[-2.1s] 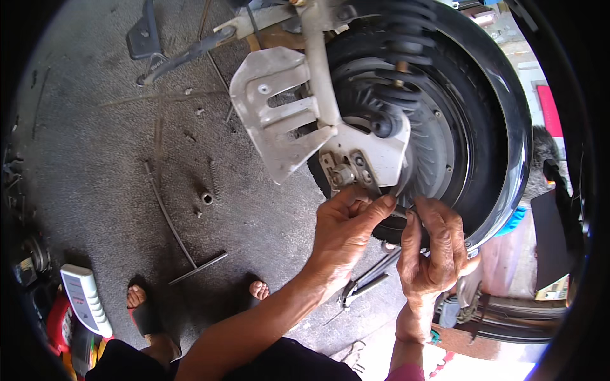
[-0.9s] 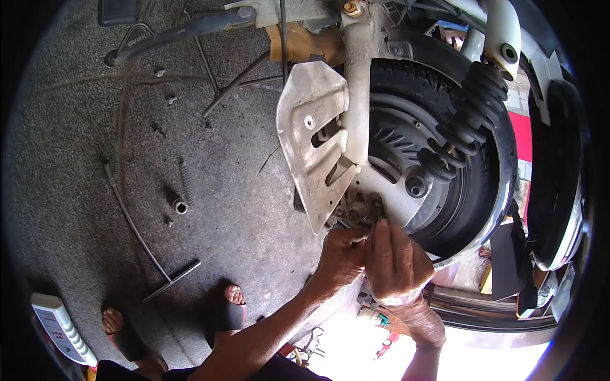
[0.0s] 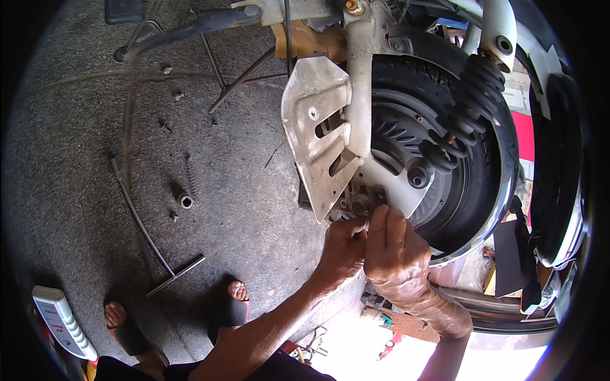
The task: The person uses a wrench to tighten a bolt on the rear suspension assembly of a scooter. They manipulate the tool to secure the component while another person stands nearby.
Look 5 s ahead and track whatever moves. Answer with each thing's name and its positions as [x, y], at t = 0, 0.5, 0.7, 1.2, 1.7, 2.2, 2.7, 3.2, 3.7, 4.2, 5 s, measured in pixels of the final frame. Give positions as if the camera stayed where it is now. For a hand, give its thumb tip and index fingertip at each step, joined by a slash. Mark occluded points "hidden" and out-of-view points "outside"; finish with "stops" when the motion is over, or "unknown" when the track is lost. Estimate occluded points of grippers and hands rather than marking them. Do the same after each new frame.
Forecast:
flat metal fender stay: [380, 197] [378, 194] [377, 194] [378, 196] [379, 194] [432, 255] [435, 255] [388, 223] [382, 194] stops
left hand: [380, 238]/[382, 222] [381, 236]/[382, 223] [382, 235]/[383, 221] [379, 236]/[368, 240] [288, 264]/[290, 252] [255, 242]/[257, 231] [315, 258]/[317, 253] [362, 260]/[370, 218] [354, 259]/[370, 219] [329, 259]/[334, 226] [318, 252]/[319, 221]
right hand: [383, 232]/[386, 208] [381, 231]/[382, 203] [382, 230]/[384, 204] [384, 234]/[387, 211] [383, 229]/[384, 207] [380, 225]/[381, 204] [386, 226]/[390, 206] [388, 227]/[402, 217] [388, 224]/[389, 205] [385, 222]/[387, 202] [388, 218]/[388, 201]

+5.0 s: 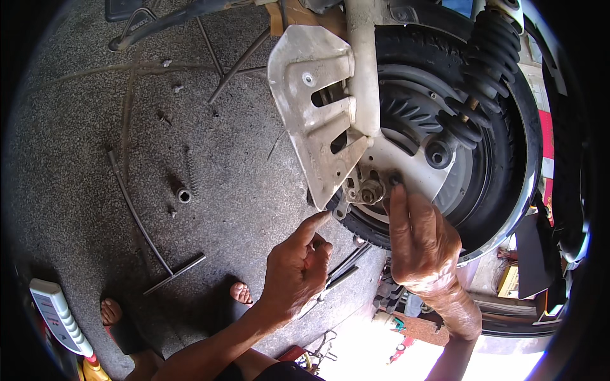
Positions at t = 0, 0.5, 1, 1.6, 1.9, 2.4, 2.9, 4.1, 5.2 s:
flat metal fender stay: [396, 179] [394, 178] [393, 179] [394, 180] [394, 179] [455, 248] [413, 232] stops
left hand: [325, 251]/[326, 217] [328, 254]/[329, 220] [366, 248]/[384, 199] [360, 242]/[382, 200] [363, 236]/[385, 195] [381, 212]/[389, 202] [382, 203]/[383, 193] [384, 207]/[386, 192] [382, 204]/[396, 190]
right hand: [404, 211]/[404, 189] [403, 214]/[401, 187] [398, 216]/[401, 190] [399, 216]/[397, 192] [401, 217]/[407, 190] [391, 231]/[404, 195] [405, 243]/[402, 226] [395, 216]/[410, 220] [399, 216]/[409, 218]

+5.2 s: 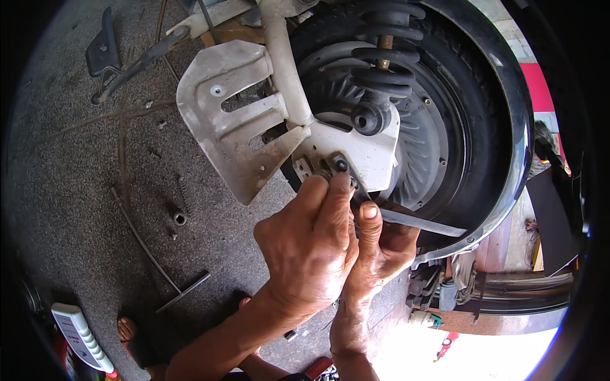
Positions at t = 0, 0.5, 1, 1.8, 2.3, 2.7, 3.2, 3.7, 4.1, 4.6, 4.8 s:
small steel bolt: hidden hidden hidden hidden hidden hidden hidden hidden [269, 280] [302, 267] [312, 274]
left hand: [340, 193]/[348, 174] [344, 198]/[350, 177] [342, 200]/[348, 177] [341, 204]/[355, 185] [343, 203]/[355, 180] [343, 203]/[355, 180] [348, 200]/[355, 175] [343, 199]/[346, 180] [299, 279]/[293, 268] [307, 277]/[303, 250] [319, 284]/[315, 254]

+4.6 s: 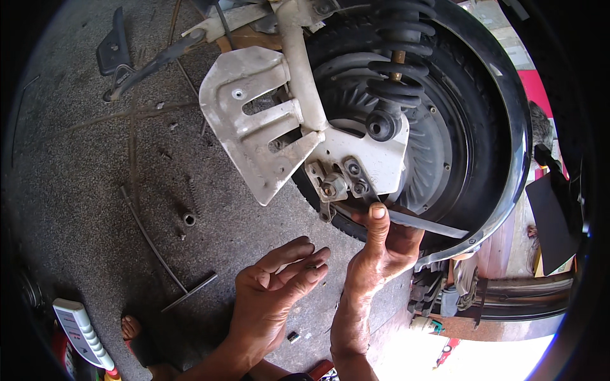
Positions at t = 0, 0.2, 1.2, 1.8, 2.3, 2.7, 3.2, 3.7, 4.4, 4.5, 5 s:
flat metal fender stay: [397, 218] [397, 217] [382, 207] [380, 207] [401, 219] [414, 222] [418, 221] [418, 225] [419, 223] stops
small steel bolt: [313, 267] [322, 272] [362, 215] [345, 170] [341, 169] [330, 163] [333, 166] [327, 164] [318, 161] stops
left hand: [317, 276]/[313, 250] [329, 282]/[325, 253] [361, 225]/[358, 209] [344, 186]/[346, 170] [343, 186]/[351, 168] [342, 180]/[341, 161] [345, 181]/[352, 160] [351, 195]/[370, 163] [340, 182]/[329, 156] [340, 178]/[321, 171] [336, 183]/[335, 166]
right hand: [381, 206]/[393, 204] [374, 202]/[389, 210] [363, 209]/[384, 220] [361, 209]/[380, 222] [358, 228]/[376, 241] [392, 214]/[389, 213] [394, 211]/[388, 211] [393, 213]/[386, 216] [389, 210]/[386, 212] stops

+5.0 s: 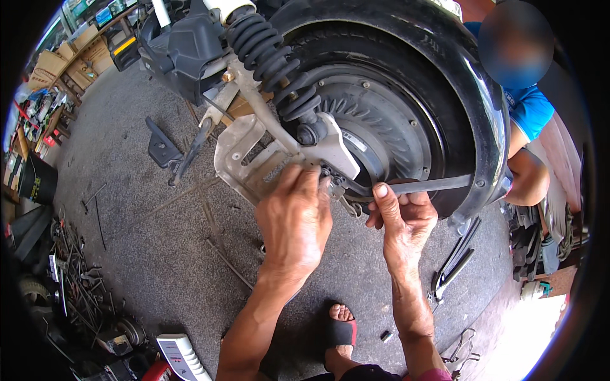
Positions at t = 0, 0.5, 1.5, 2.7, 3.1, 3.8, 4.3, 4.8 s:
steel T-handle socket wrench: [234, 271] [234, 271] [235, 268] [253, 267] [255, 263] [260, 267] [253, 267] [244, 263]
left hand: [323, 186]/[316, 174] [325, 182]/[318, 175] [283, 296]/[296, 280] [210, 341]/[233, 333] [206, 338]/[234, 332] [215, 352]/[242, 331] [203, 352]/[195, 334] [155, 326]/[163, 325]
right hand: [380, 189]/[383, 192] [364, 201]/[367, 216] [251, 298]/[260, 292] [236, 284]/[230, 284] [236, 278]/[232, 279] [241, 281]/[238, 285] [227, 290]/[218, 298] [219, 280]/[205, 288]

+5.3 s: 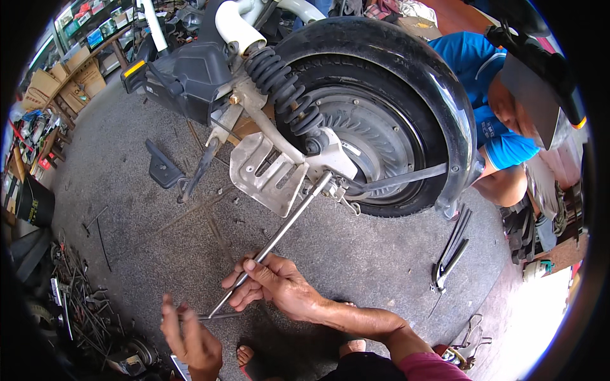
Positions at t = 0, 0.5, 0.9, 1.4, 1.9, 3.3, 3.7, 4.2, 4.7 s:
left hand: [183, 323]/[182, 309] [199, 320]/[192, 311] [223, 327]/[210, 311] [224, 325]/[207, 312] [224, 330]/[211, 317] [197, 330]/[191, 321] [223, 325]/[221, 327] [219, 319]/[219, 305] [225, 331]/[235, 323]
right hand: [250, 261]/[234, 277] [249, 263]/[232, 275] [254, 264]/[238, 274] [253, 267]/[237, 272] [257, 270]/[240, 275] [262, 261]/[244, 268] [263, 260]/[246, 263] [269, 257]/[249, 264] [273, 256]/[251, 264]

